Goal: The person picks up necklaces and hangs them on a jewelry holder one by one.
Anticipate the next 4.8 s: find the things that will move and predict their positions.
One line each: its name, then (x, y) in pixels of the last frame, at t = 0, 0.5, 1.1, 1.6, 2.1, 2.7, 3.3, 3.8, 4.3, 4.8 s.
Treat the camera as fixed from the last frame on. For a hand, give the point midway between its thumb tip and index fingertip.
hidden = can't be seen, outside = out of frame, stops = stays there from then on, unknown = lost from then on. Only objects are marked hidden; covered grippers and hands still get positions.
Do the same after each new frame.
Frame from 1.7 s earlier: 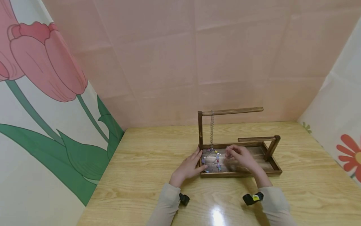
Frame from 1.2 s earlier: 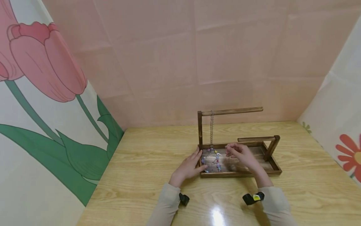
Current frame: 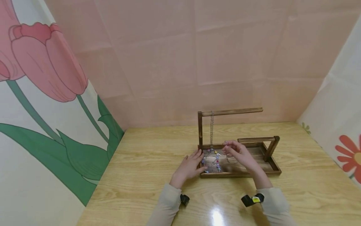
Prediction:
thin chain necklace with small pendant: (228, 158) (228, 156) (227, 152) (227, 149) (228, 145) (230, 141) (234, 138) (239, 135) (243, 134) (249, 132)
right hand: (231, 146) (232, 145) (232, 140) (234, 136) (236, 130) (238, 126) (243, 122) (249, 120) (253, 119) (258, 117)

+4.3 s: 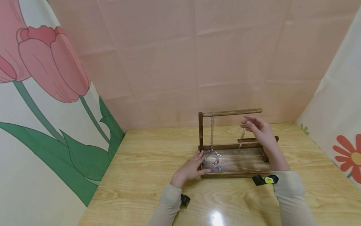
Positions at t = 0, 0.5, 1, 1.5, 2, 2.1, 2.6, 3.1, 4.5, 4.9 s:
thin chain necklace with small pendant: (243, 134) (249, 132) (255, 130) (258, 128) (259, 128) (259, 127) (260, 127) (258, 126) (247, 127) (244, 127)
right hand: (253, 119) (257, 118) (264, 115) (267, 112) (268, 110) (268, 109) (267, 108) (265, 108) (254, 110) (251, 110)

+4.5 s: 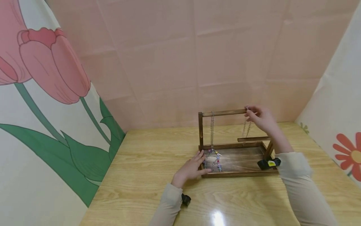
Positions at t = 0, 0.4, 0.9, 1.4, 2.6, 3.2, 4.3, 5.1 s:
thin chain necklace with small pendant: (247, 126) (244, 126) (241, 126) (238, 127) (231, 127) (232, 128) (230, 129) (229, 126)
right hand: (254, 110) (251, 110) (247, 110) (244, 110) (237, 111) (239, 115) (239, 121) (238, 124)

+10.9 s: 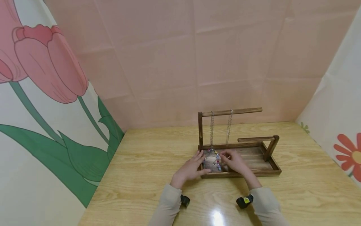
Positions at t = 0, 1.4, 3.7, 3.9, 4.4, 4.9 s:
colorful beaded necklace: (213, 161) (213, 161) (215, 161) (216, 161) (218, 160) (220, 158)
right hand: (227, 156) (226, 163) (228, 157) (229, 155) (229, 151) (232, 147)

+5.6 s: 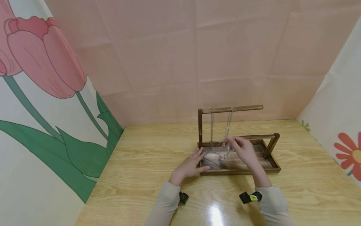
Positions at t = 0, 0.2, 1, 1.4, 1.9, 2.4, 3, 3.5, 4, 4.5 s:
colorful beaded necklace: (222, 154) (223, 153) (225, 149) (226, 147) (227, 144) (229, 142) (231, 140) (234, 137) (236, 135) (240, 134)

